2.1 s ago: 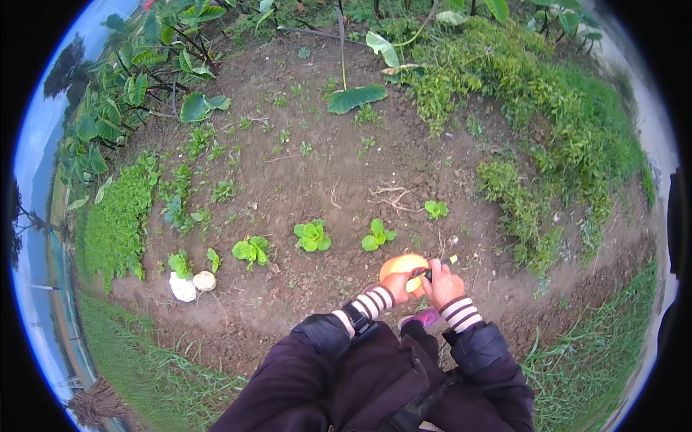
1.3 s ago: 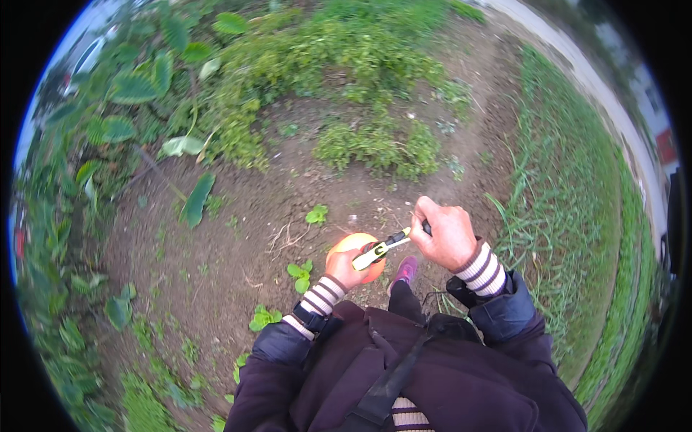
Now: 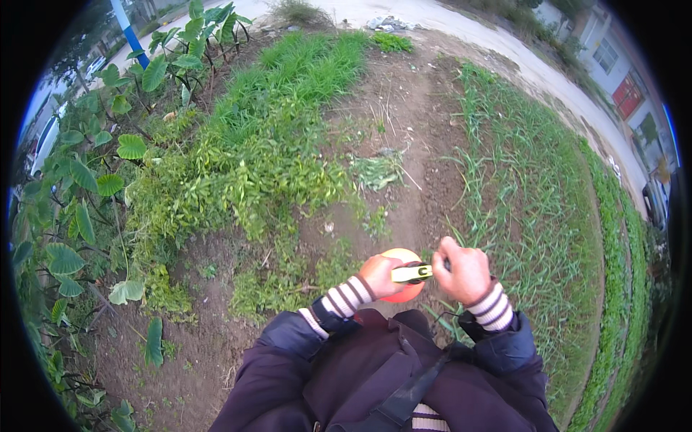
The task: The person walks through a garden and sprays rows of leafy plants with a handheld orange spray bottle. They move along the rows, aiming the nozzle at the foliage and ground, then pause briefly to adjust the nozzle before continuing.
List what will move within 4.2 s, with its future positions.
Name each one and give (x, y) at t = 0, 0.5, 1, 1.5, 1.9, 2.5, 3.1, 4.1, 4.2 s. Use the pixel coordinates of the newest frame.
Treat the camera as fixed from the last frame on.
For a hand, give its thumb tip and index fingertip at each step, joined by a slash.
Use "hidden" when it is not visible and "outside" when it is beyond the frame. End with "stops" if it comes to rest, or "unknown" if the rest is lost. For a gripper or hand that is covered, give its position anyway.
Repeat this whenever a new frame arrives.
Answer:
orange pump spray bottle: (402, 274) (433, 146) (424, 109) (425, 74) (433, 47) (426, 30) (403, 28) (411, 19) (412, 18)
left hand: (409, 281)/(410, 268) (441, 160)/(441, 152) (428, 114)/(427, 111) (430, 78)/(428, 78) (439, 54)/(436, 54) (433, 38)/(431, 37) (415, 32)/(412, 32) (416, 26)/(414, 26) (416, 26)/(414, 25)
right hand: (438, 256)/(447, 257) (462, 126)/(468, 126) (436, 94)/(439, 94) (435, 64)/(437, 62) (447, 32)/(450, 31) (444, 12)/(446, 12) (419, 18)/(421, 17) (422, 10)/(423, 8) (423, 8)/(425, 7)

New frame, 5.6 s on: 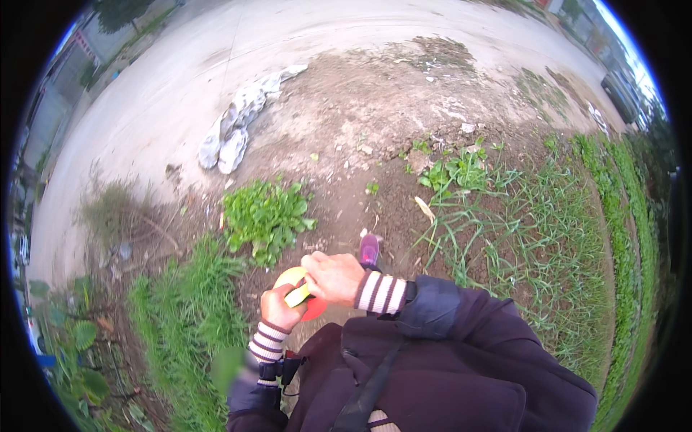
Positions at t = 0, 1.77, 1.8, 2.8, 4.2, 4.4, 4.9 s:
orange pump spray bottle: (301, 293) (444, 19) (449, 19) (542, 50) (590, 74) (591, 78) (596, 83)
left hand: (306, 300)/(300, 291) (439, 18)/(438, 18) (445, 18)/(444, 18) (540, 49)/(540, 50) (586, 74)/(587, 75) (588, 78)/(589, 79) (594, 83)/(594, 83)
right hand: (307, 282)/(311, 268) (442, 12)/(444, 13) (448, 12)/(450, 13) (546, 47)/(548, 49) (594, 72)/(595, 74) (595, 75)/(595, 78) (599, 81)/(599, 83)

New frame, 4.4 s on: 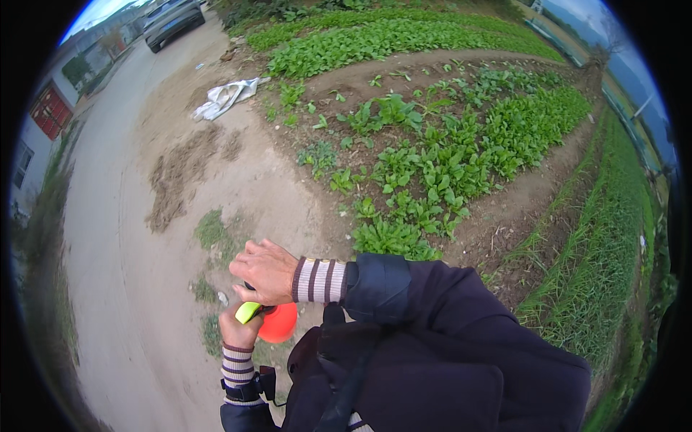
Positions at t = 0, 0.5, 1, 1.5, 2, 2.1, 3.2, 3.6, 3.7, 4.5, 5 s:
orange pump spray bottle: (274, 319) (232, 210) (215, 147) (213, 108) (226, 70) (232, 68) (270, 42) (293, 51) (296, 55) (298, 92) (293, 117)
left hand: (260, 313)/(258, 303) (225, 212)/(225, 206) (207, 148)/(206, 146) (207, 108)/(207, 107) (220, 78)/(219, 78) (227, 71)/(227, 71) (241, 62)/(245, 58) (211, 104)/(211, 106) (210, 105)/(210, 107) (223, 94)/(224, 96) (222, 91)/(224, 94)
right hand: (242, 290)/(247, 274) (214, 185)/(220, 179) (201, 133)/(205, 130) (204, 97)/(207, 96) (219, 70)/(225, 69) (223, 74)/(228, 76) (273, 40)/(276, 42) (295, 49)/(299, 50) (299, 52)/(301, 54) (313, 88)/(307, 92) (311, 113)/(303, 116)

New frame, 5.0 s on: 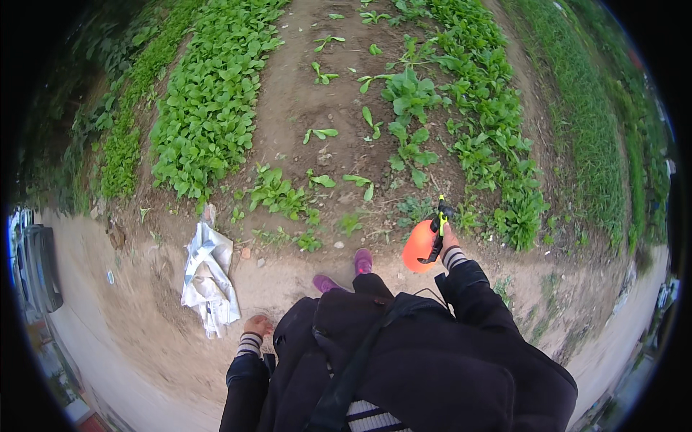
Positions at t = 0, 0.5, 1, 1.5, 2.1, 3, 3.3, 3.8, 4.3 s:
orange pump spray bottle: (425, 244) (412, 238) (415, 238) (407, 201) (386, 99) (405, 41) (399, 16) outside outside
left hand: (265, 320)/(266, 317) (259, 330)/(259, 325) (213, 293)/(219, 296) (147, 190)/(149, 187) (125, 169)/(124, 171) (214, 26)/(216, 27) (211, 16)/(213, 18) outside outside
right hand: (447, 221)/(435, 232) (434, 214)/(422, 225) (442, 213)/(432, 222) (438, 181)/(425, 187) (419, 89)/(410, 91) (423, 31)/(418, 39) (415, 7)/(412, 14) outside outside

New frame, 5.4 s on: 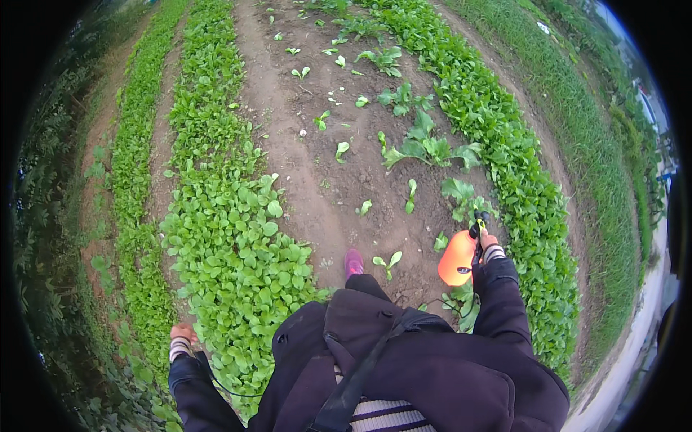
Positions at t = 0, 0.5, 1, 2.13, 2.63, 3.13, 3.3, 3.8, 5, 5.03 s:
orange pump spray bottle: (461, 256) (441, 218) (414, 164) (352, 34) (346, 17) outside outside outside outside outside
left hand: (187, 326)/(189, 324) (165, 252)/(169, 254) (167, 169)/(170, 168) (179, 66)/(180, 67) (204, 49)/(206, 51) (207, 39)/(207, 41) (205, 42)/(205, 45) (204, 49)/(205, 49) (200, 31)/(202, 31) (200, 29)/(201, 30)
right hand: (483, 226)/(476, 239) (464, 188)/(459, 202) (436, 134)/(430, 150) (368, 18)/(362, 24) (351, 7)/(352, 13) outside outside outside outside outside

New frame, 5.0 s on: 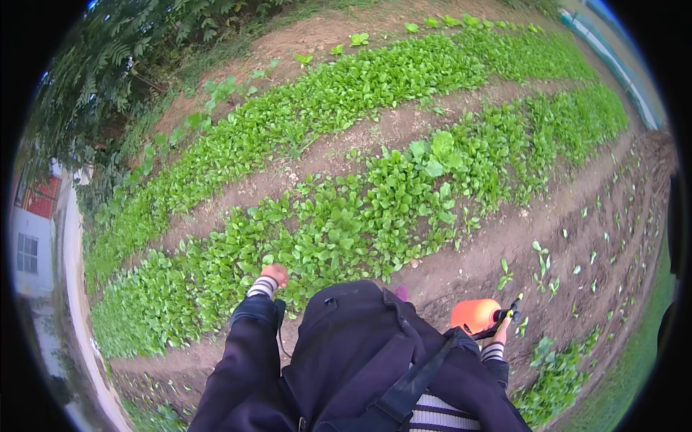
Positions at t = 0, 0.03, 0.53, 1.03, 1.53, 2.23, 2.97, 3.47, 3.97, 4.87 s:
orange pump spray bottle: (480, 316) (482, 311) (476, 237) (445, 134) (418, 65) (367, 26) (351, 13) (374, 17) (417, 1) outside
left hand: (282, 275)/(285, 278) (288, 272)/(290, 273) (278, 257)/(278, 260) (258, 171)/(257, 172) (293, 80)/(293, 82) (250, 77)/(249, 79) (265, 24)/(267, 25) (272, 17)/(270, 19) outside outside
right hand: (509, 319)/(496, 324) (512, 311)/(500, 316) (497, 233)/(492, 237) (481, 124)/(469, 132) (445, 49)/(437, 56) (382, 12)/(380, 18) (369, 1)/(363, 6) (388, 13)/(382, 17) outside/(423, 0) outside

